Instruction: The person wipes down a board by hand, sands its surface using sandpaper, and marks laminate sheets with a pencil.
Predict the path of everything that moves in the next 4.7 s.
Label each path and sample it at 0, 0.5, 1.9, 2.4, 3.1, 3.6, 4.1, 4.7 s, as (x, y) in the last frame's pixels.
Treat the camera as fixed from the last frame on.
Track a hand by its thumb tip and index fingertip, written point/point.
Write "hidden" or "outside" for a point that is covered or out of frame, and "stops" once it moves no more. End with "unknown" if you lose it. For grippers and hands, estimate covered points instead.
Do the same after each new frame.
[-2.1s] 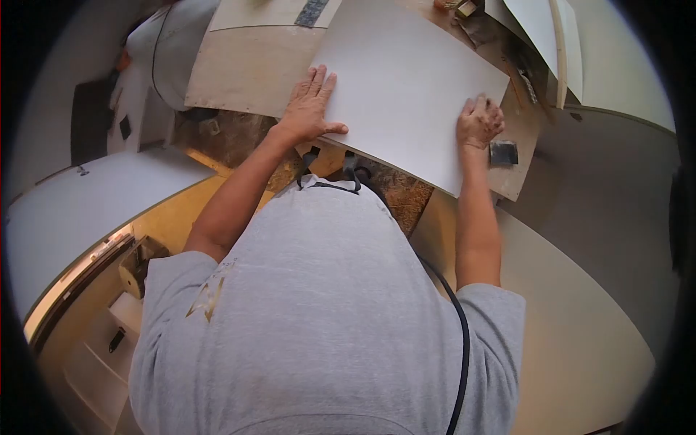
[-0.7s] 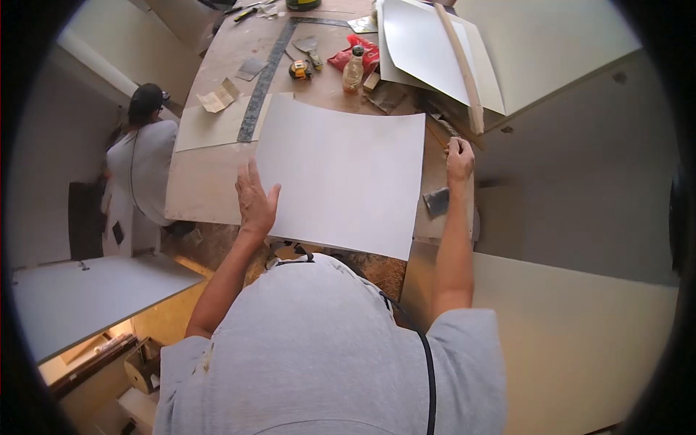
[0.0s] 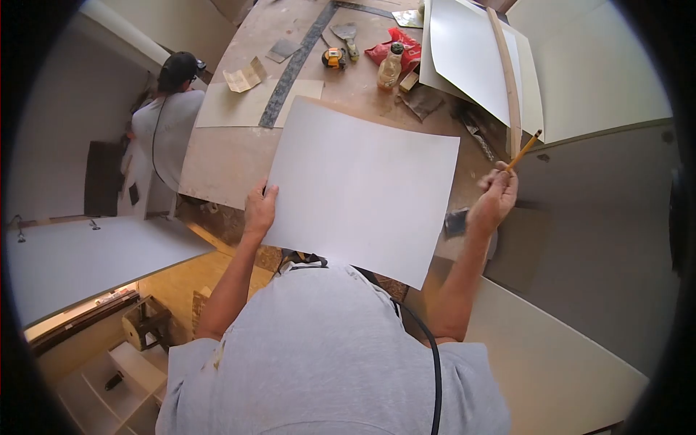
white laminate sheet: (362, 194) (350, 190) (347, 189) (348, 190) (349, 203) (350, 202) (350, 204) (346, 209)
yellow pencil: (522, 152) (387, 153) (386, 159) (385, 156) (385, 140) (385, 140) (408, 139) (407, 160)
left hand: (274, 184)/(272, 180) (271, 190)/(272, 178) (270, 189)/(272, 178) (272, 189)/(272, 178) (271, 197)/(270, 184) stops
right hand: (498, 168)/(493, 161) (374, 137)/(376, 136) (373, 139)/(376, 141) (374, 137)/(376, 137) (375, 122)/(378, 122) (375, 123)/(377, 123) (394, 116)/(393, 120) (390, 140)/(392, 140)

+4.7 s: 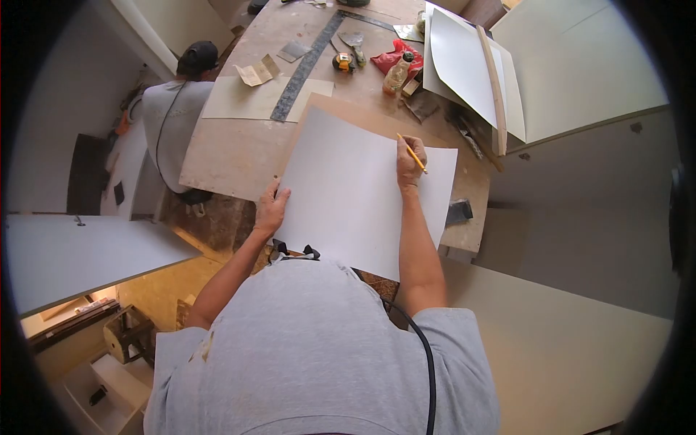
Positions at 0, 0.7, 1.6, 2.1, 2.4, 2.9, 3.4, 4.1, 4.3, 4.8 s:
yellow pencil: (413, 154) (371, 128) (371, 128) (373, 131) (402, 143) (394, 140) (391, 136) (393, 141) (394, 143) (400, 142)
right hand: (401, 135)/(402, 136) (362, 113)/(365, 113) (362, 112)/(365, 112) (362, 115)/(366, 115) (394, 124)/(396, 126) (385, 122)/(388, 123) (383, 120)/(386, 119) (385, 125)/(386, 127) stops

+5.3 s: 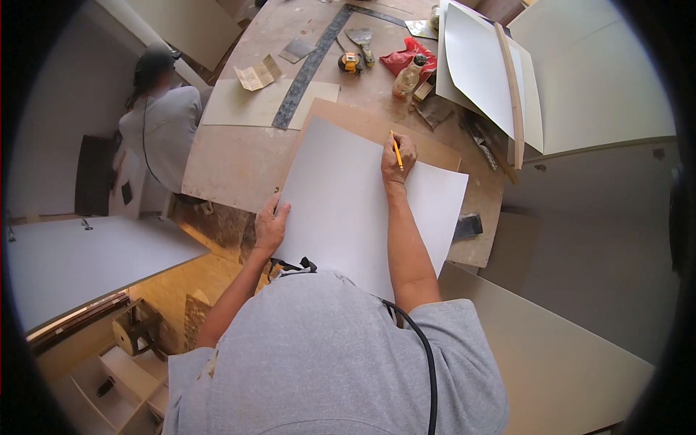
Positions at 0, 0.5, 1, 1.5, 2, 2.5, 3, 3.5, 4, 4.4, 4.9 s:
yellow pencil: (397, 151) (421, 156) (396, 188) (389, 180) (388, 180) (390, 187) (385, 200) (386, 186) (380, 186) (381, 188) (429, 225)
right hand: (391, 132)/(393, 134) (412, 135)/(410, 136) (388, 166)/(390, 165) (386, 161)/(388, 157) (384, 161)/(386, 158) (384, 166)/(385, 169) (379, 179)/(381, 181) (382, 166)/(384, 165) (379, 166)/(382, 164) (382, 166)/(385, 165) (421, 198)/(419, 198)

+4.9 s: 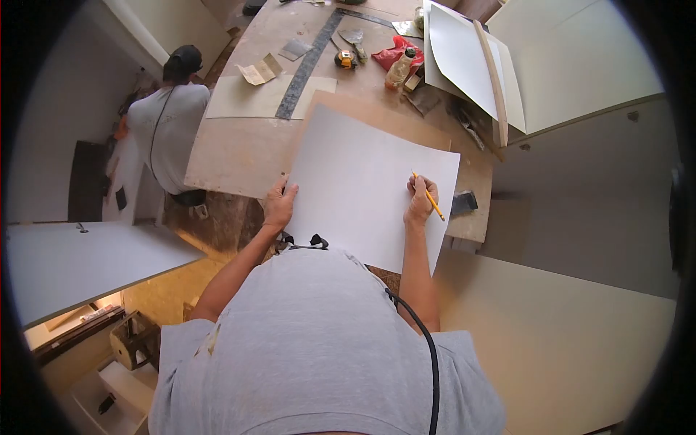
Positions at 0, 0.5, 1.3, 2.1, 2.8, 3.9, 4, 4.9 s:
white laminate sheet: (368, 188) (372, 188) (367, 189) (367, 188) (372, 186) (363, 171) stops
yellow pencil: (430, 198) (385, 163) (378, 156) (375, 156) (418, 157) (450, 187) stops
left hand: (295, 182)/(296, 173) (295, 182)/(294, 174) (294, 182)/(290, 174) (295, 182)/(293, 174) (295, 182)/(293, 173) (298, 165)/(291, 154) (295, 162)/(287, 155) (295, 154)/(285, 152)
right hand: (420, 173)/(418, 173) (375, 145)/(376, 144) (366, 138)/(367, 139) (364, 138)/(365, 139) (407, 135)/(402, 137) (434, 186)/(439, 188) stops

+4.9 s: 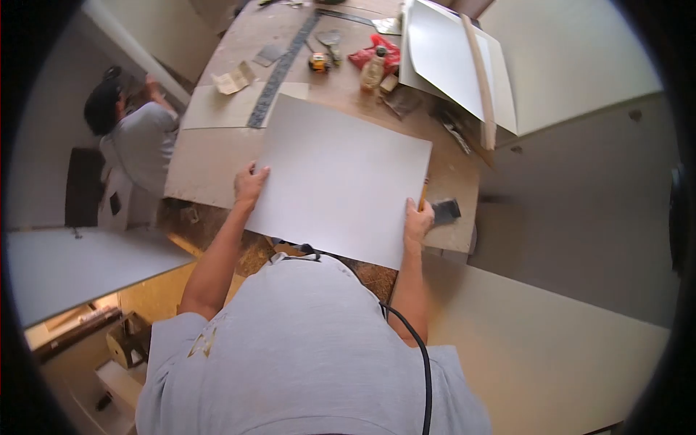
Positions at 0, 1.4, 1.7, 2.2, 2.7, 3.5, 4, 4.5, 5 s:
white laminate sheet: (338, 179) (331, 201) (332, 198) (323, 199) (227, 196) (192, 170) (214, 166) stops
yellow pencil: (424, 195) (426, 210) (429, 205) (425, 216) (283, 132) (219, 107) (236, 94) (220, 90) (204, 91)
left hand: (264, 165)/(255, 162) (253, 195)/(250, 196) (250, 195)/(249, 197) (230, 204)/(234, 203) (157, 235)/(162, 236) (131, 214)/(136, 218) (158, 209)/(164, 215) (168, 217)/(176, 222) (165, 212)/(160, 225)
right hand: (412, 196)/(417, 197) (407, 212)/(408, 208) (407, 210)/(410, 206) (405, 216)/(407, 207) (266, 155)/(268, 150) (211, 120)/(220, 121) (233, 107)/(241, 106) (221, 103)/(229, 96) (206, 94)/(217, 82)

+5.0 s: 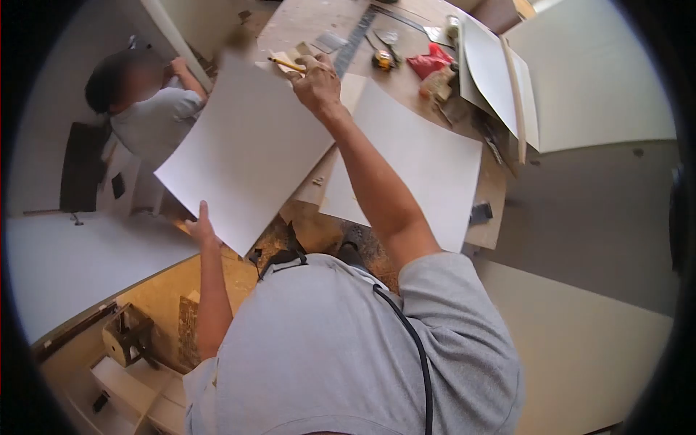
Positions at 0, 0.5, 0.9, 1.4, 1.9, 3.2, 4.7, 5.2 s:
white laminate sheet with yellow stains: (408, 169) (408, 169) (402, 174) (410, 185) (415, 195) (402, 201) stops
yellow pencil: (288, 65) (494, 192) (473, 197) (476, 213) (498, 192) (427, 173) (429, 174) (419, 173)
left hand: (203, 198)/(190, 212) (204, 191)/(187, 206) (315, 177)/(289, 157) (340, 179)/(330, 180) (342, 202)/(342, 204) (341, 204)/(337, 203) stops
right hand: (293, 69)/(303, 59) (488, 185)/(491, 188) (462, 199)/(463, 202) (464, 217)/(461, 217) (492, 187)/(488, 189) (420, 156)/(420, 156) stops

